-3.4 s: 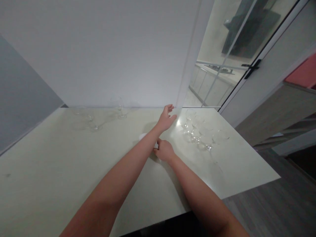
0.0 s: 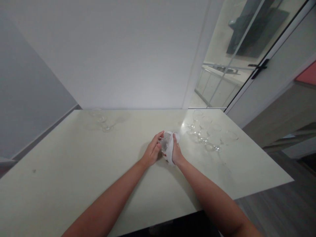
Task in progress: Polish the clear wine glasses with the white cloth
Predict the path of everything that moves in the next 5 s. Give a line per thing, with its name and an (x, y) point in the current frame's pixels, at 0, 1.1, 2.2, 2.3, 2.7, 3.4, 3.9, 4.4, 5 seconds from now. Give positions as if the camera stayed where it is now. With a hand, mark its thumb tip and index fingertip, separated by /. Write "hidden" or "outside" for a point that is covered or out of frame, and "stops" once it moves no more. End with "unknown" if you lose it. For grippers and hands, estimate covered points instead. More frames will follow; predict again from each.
clear wine glass: (165, 142) (165, 142) (168, 139) (168, 139) (163, 137) (170, 138) (168, 140) (165, 137) (174, 137)
left hand: (160, 145)/(164, 133) (160, 146)/(164, 137) (158, 141)/(163, 131) (160, 142)/(163, 131) (156, 141)/(156, 133) (164, 146)/(165, 131) (170, 148)/(166, 133) (164, 143)/(157, 135) (170, 152)/(168, 133)
right hand: (173, 135)/(161, 139) (169, 134)/(163, 142) (165, 140)/(161, 140) (165, 140)/(161, 141) (160, 144)/(168, 131) (165, 141)/(169, 133) (177, 134)/(173, 127) (167, 138)/(174, 133) (166, 140)/(176, 130)

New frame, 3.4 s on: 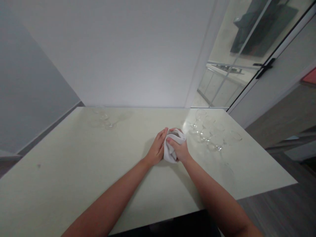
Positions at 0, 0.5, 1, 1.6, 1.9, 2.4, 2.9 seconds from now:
white cloth: (172, 146) (175, 144) (173, 143) (174, 144) (173, 145) (167, 145) (181, 141)
clear wine glass: (173, 136) (170, 138) (168, 135) (177, 135) (174, 136) (163, 137) (167, 138)
left hand: (166, 145)/(167, 130) (172, 147)/(168, 132) (166, 141)/(160, 133) (172, 151)/(170, 132) (173, 154)/(169, 132) (168, 145)/(164, 134) (170, 145)/(163, 131)
right hand: (167, 139)/(171, 132) (179, 133)/(176, 126) (169, 137)/(176, 131) (169, 138)/(179, 128) (164, 143)/(173, 132) (163, 148)/(167, 129) (191, 126)/(180, 129)

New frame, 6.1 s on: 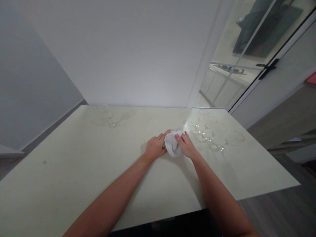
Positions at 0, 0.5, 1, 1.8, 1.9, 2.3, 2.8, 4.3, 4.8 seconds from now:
white cloth: (173, 144) (176, 145) (170, 137) (170, 146) (170, 146) (167, 146) (164, 149) hidden (158, 139)
clear wine glass: (170, 140) (171, 142) (165, 136) (171, 132) (171, 132) (166, 133) (160, 135) (193, 118) (192, 118)
left hand: (168, 145)/(169, 131) (171, 147)/(169, 131) (164, 141)/(164, 134) (155, 132)/(157, 145) (157, 132)/(158, 145) (159, 136)/(160, 135) (163, 136)/(160, 131) (197, 121)/(190, 113) (195, 121)/(188, 112)
right hand: (175, 135)/(171, 139) (177, 137)/(175, 143) (176, 132)/(166, 132) (165, 140)/(168, 147) (165, 140)/(167, 146) (164, 142)/(162, 139) (160, 145)/(157, 137) unknown

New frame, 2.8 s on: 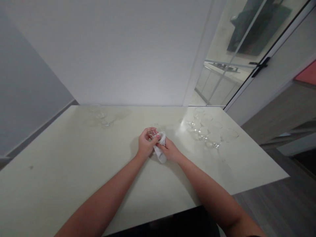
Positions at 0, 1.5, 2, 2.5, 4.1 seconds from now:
white cloth: (160, 148) hidden (154, 139) (156, 140) hidden
clear wine glass: (156, 134) (189, 116) (188, 116) hidden hidden
clear wine glass: (213, 131) (213, 131) (213, 131) (213, 131) (197, 121)
left hand: (159, 136)/(156, 130) (193, 119)/(186, 111) (191, 119)/(183, 110) (200, 117)/(201, 106) (199, 124)/(198, 113)

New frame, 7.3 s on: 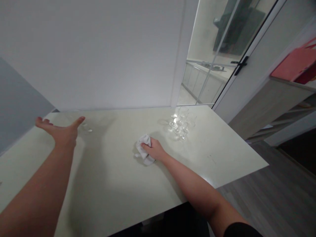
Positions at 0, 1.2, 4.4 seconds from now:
white cloth: (145, 149) (151, 136) hidden
clear wine glass: (79, 122) (145, 135) (148, 140)
left hand: (86, 119)/(52, 118) (143, 138)/(139, 135) (144, 141)/(144, 131)
right hand: (141, 145)/(142, 144) (157, 133)/(144, 136) unknown

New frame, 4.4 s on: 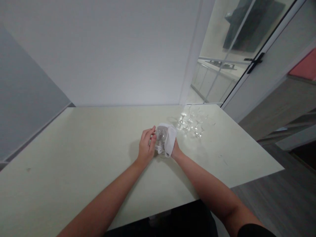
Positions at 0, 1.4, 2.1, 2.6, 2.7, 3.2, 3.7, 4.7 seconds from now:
white cloth: hidden (173, 135) (168, 138) (163, 142) (163, 143) (167, 136) (164, 143) (158, 148)
clear wine glass: (161, 136) (165, 132) (168, 137) (162, 135) (163, 137) (170, 133) (156, 137) (153, 135)
left hand: (157, 137)/(156, 128) (157, 138)/(156, 135) (159, 147)/(158, 141) (164, 147)/(163, 146) (165, 149)/(163, 147) (164, 147)/(167, 145) (159, 141)/(152, 132) (152, 133)/(150, 128)

